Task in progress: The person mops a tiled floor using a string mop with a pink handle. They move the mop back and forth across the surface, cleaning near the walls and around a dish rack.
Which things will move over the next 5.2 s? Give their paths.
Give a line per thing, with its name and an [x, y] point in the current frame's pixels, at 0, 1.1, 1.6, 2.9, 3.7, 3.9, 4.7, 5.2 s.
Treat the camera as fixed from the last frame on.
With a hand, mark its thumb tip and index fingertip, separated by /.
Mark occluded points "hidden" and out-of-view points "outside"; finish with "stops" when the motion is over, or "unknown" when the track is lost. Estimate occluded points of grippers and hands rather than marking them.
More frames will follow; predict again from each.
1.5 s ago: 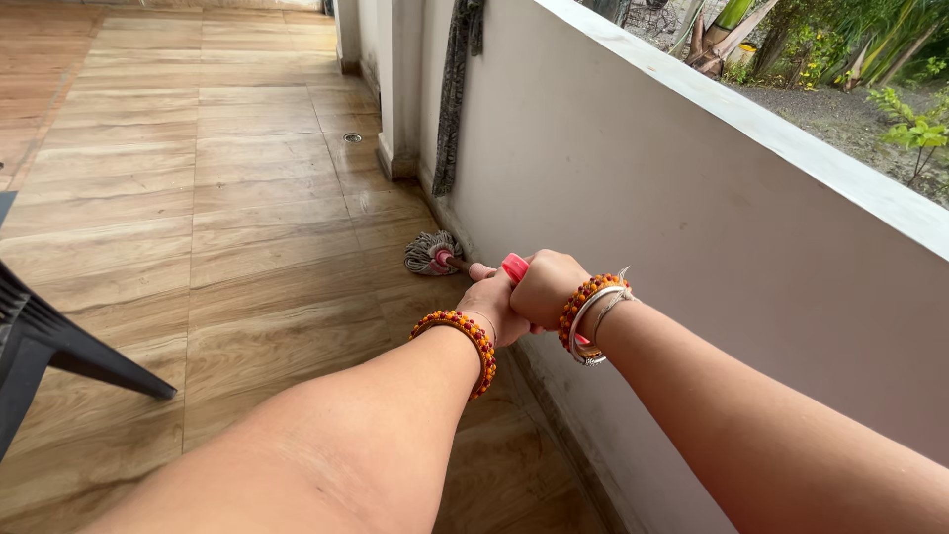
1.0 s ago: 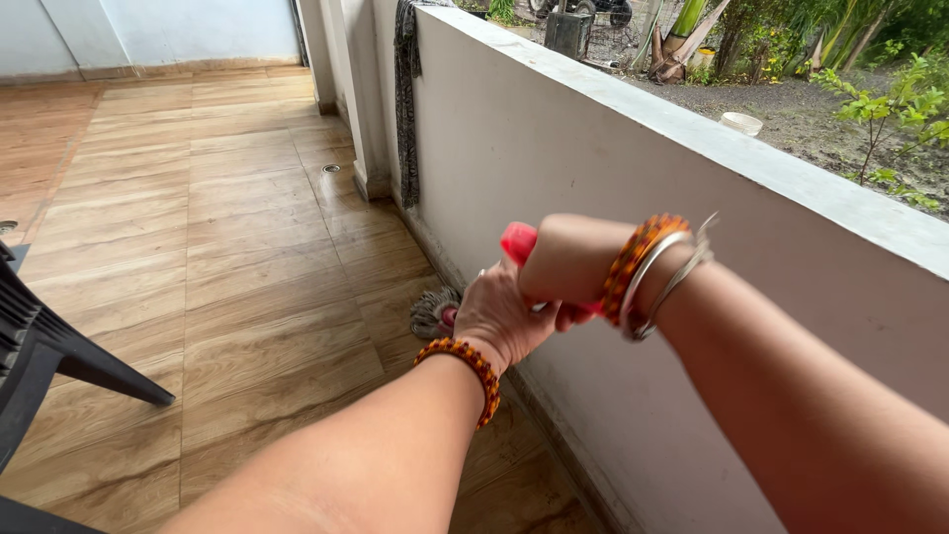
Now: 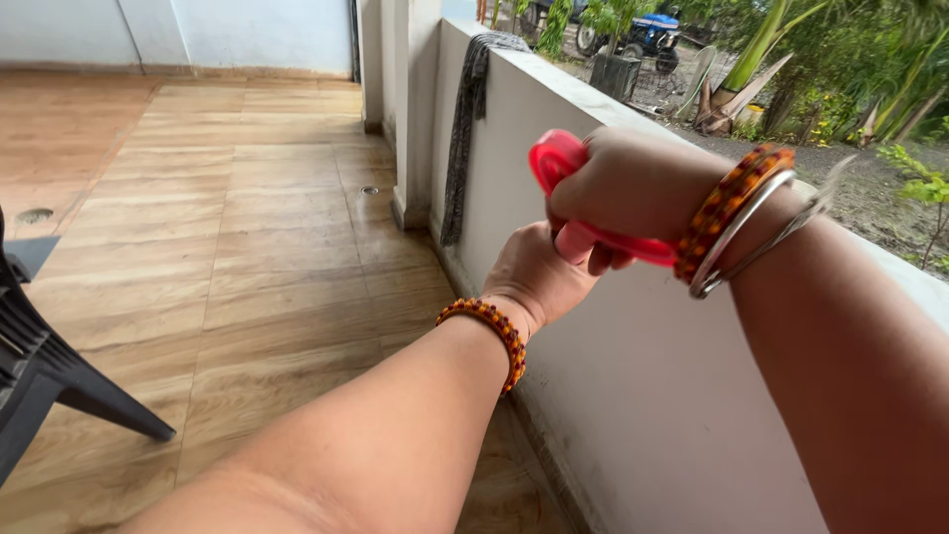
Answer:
string mop with pink handle: [571, 242] [624, 306] [481, 248] [459, 148] [402, 211] [481, 180] [474, 183] [444, 205]
left hand: [613, 242]/[598, 247] [667, 354]/[641, 352] [528, 299]/[516, 279] [448, 201]/[436, 185] [484, 235]/[496, 206] [516, 218]/[516, 194] [504, 239]/[463, 204] [469, 261]/[437, 217]
right hand: [557, 209]/[585, 236] [666, 326]/[682, 339] [514, 266]/[505, 272] [489, 162]/[487, 170] [463, 211]/[490, 216] [485, 194]/[513, 199] [469, 181]/[504, 180] [436, 208]/[486, 220]

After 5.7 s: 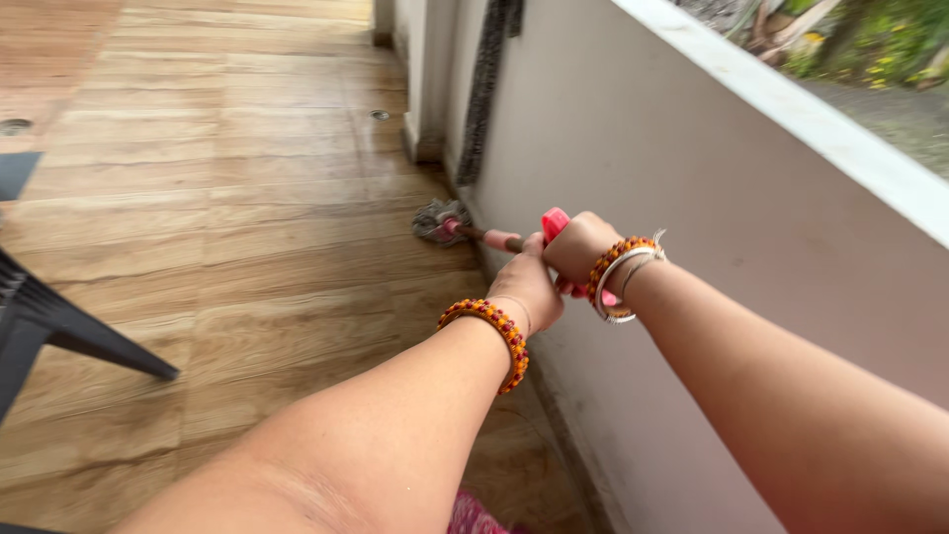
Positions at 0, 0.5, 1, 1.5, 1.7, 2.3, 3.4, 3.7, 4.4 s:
string mop with pink handle: [498, 240] [569, 308] [614, 340] [621, 394] [630, 402] [680, 419] [622, 367] [610, 316] [618, 301]
left hand: [555, 297]/[546, 244] [644, 332]/[630, 297] [704, 359]/[673, 315] [709, 422]/[685, 373] [729, 428]/[689, 376] [821, 463]/[746, 398] [649, 413]/[632, 392] [640, 350]/[623, 338] [659, 324]/[605, 269]
right hand: [539, 244]/[557, 270] [648, 307]/[670, 332] [726, 343]/[743, 372] [727, 423]/[758, 462] [750, 435]/[789, 475] [812, 449]/[862, 494] [673, 429]/[684, 430] [653, 344]/[658, 334] [650, 296]/[648, 284]

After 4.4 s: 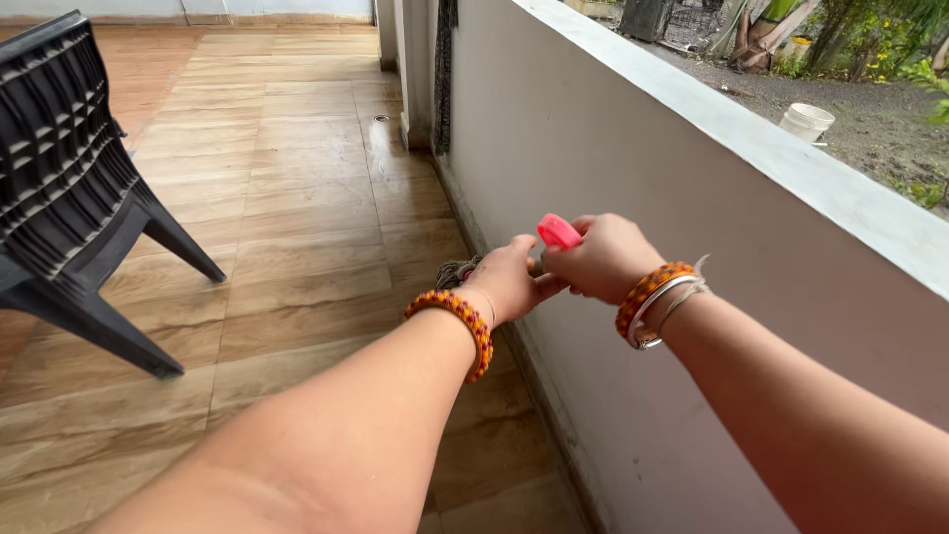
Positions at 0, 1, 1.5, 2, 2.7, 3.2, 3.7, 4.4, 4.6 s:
string mop with pink handle: [534, 264] [493, 258] [488, 332] [505, 357] [541, 354] [538, 310] [522, 343] [537, 369] [530, 403]
left hand: [570, 286]/[534, 240] [506, 300]/[482, 280] [578, 338]/[575, 319] [607, 373]/[587, 341] [643, 352]/[634, 336] [552, 399]/[531, 322] [587, 402]/[541, 318] [590, 430]/[572, 363] [634, 419]/[614, 391]
right hand: [549, 253]/[562, 249] [508, 252]/[516, 275] [539, 293]/[544, 333] [583, 355]/[612, 389] [623, 343]/[663, 372] [567, 331]/[593, 361] [570, 317]/[602, 332] [584, 408]/[620, 450] [595, 434]/[619, 460]

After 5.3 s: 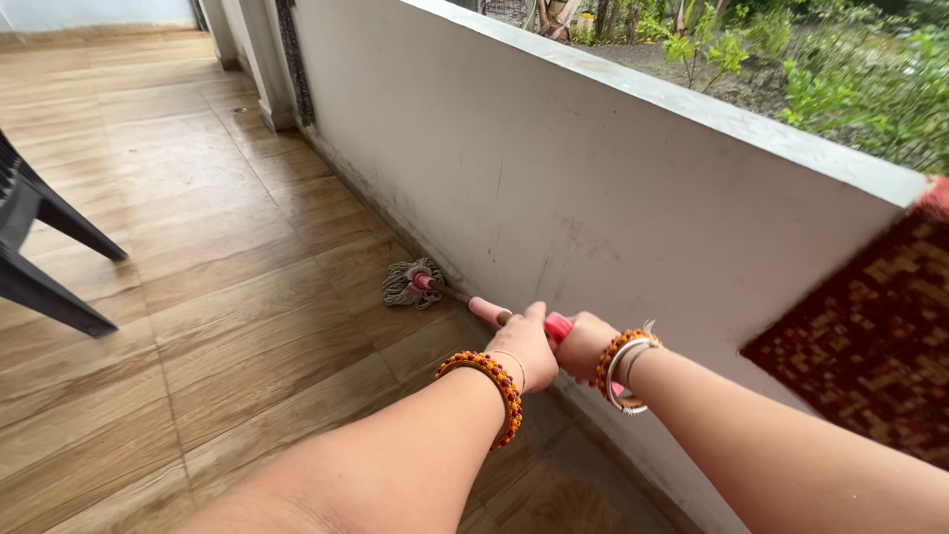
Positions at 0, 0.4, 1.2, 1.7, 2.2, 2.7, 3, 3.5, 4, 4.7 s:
string mop with pink handle: [485, 310] [531, 314] [560, 324] [503, 238] [480, 283] [388, 301] [330, 293] [407, 330] [439, 409] [484, 470]
left hand: [537, 366]/[536, 317] [612, 296]/[582, 276] [622, 359]/[599, 330] [602, 275]/[576, 261] [596, 352]/[584, 342] [411, 427]/[434, 426] [232, 419]/[309, 431] [382, 442]/[461, 442] outside outside
right hand: [538, 340]/[554, 353] [608, 292]/[634, 308] [624, 343]/[639, 363] [592, 214]/[586, 256] [632, 278]/[608, 321] [415, 283]/[401, 392] [172, 242]/[195, 336] [329, 283]/[333, 305] [348, 341]/[355, 364] [375, 483]/[395, 498]

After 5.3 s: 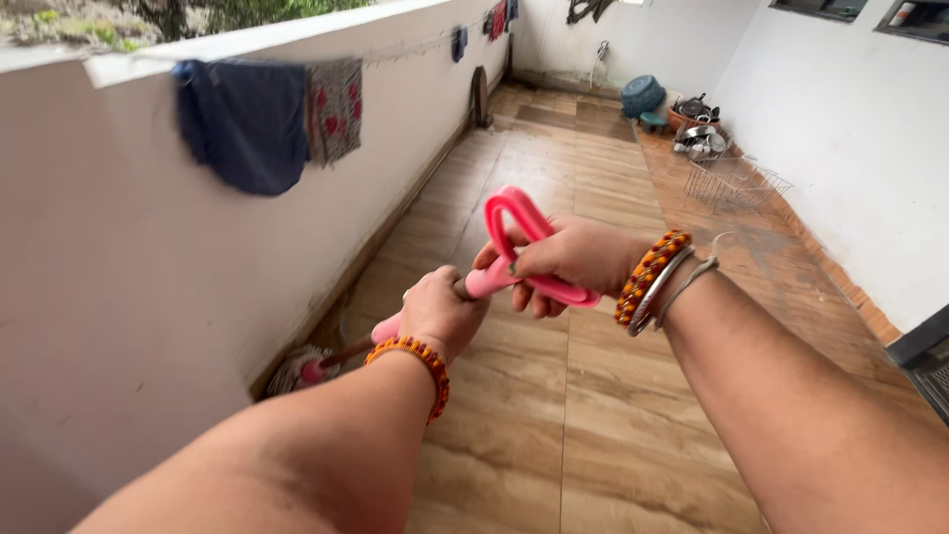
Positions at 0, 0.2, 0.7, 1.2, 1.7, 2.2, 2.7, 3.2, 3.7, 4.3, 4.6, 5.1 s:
string mop with pink handle: [387, 329] [412, 292] [495, 170] [487, 127] [384, 152] [372, 161] [380, 99] [384, 80] [355, 141] [375, 175] [405, 141] [460, 96]
left hand: [483, 294]/[461, 297] [478, 270]/[459, 268] [489, 192]/[480, 194] [479, 146]/[474, 156] [382, 175]/[358, 191] [372, 149]/[354, 169] [377, 106]/[362, 134] [374, 103]/[368, 115] [325, 189]/[315, 195] [343, 188]/[318, 212] [377, 151]/[354, 171] [434, 128]/[426, 132]
right hand: [515, 269]/[486, 273] [519, 212]/[499, 222] [559, 67]/[546, 97] [555, 18]/[545, 50] [424, 48]/[417, 72] [409, 38]/[404, 56] [404, 2]/[399, 21] outside [403, 59]/[392, 67] [422, 80]/[419, 88] [451, 51]/[447, 61] [496, 31]/[494, 49]

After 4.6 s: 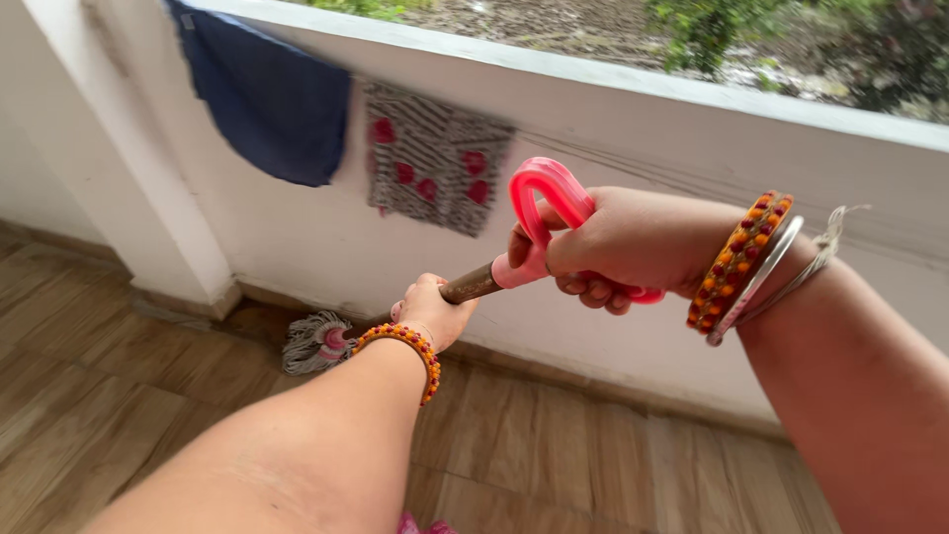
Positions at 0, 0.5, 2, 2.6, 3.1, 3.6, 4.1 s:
string mop with pink handle: [403, 309] [672, 373] outside outside outside outside outside
left hand: [482, 297]/[445, 288] [634, 365]/[625, 357] outside outside/[925, 427] outside/[917, 446] outside outside
right hand: [540, 267]/[526, 275] [861, 356]/[831, 387] outside outside outside outside outside

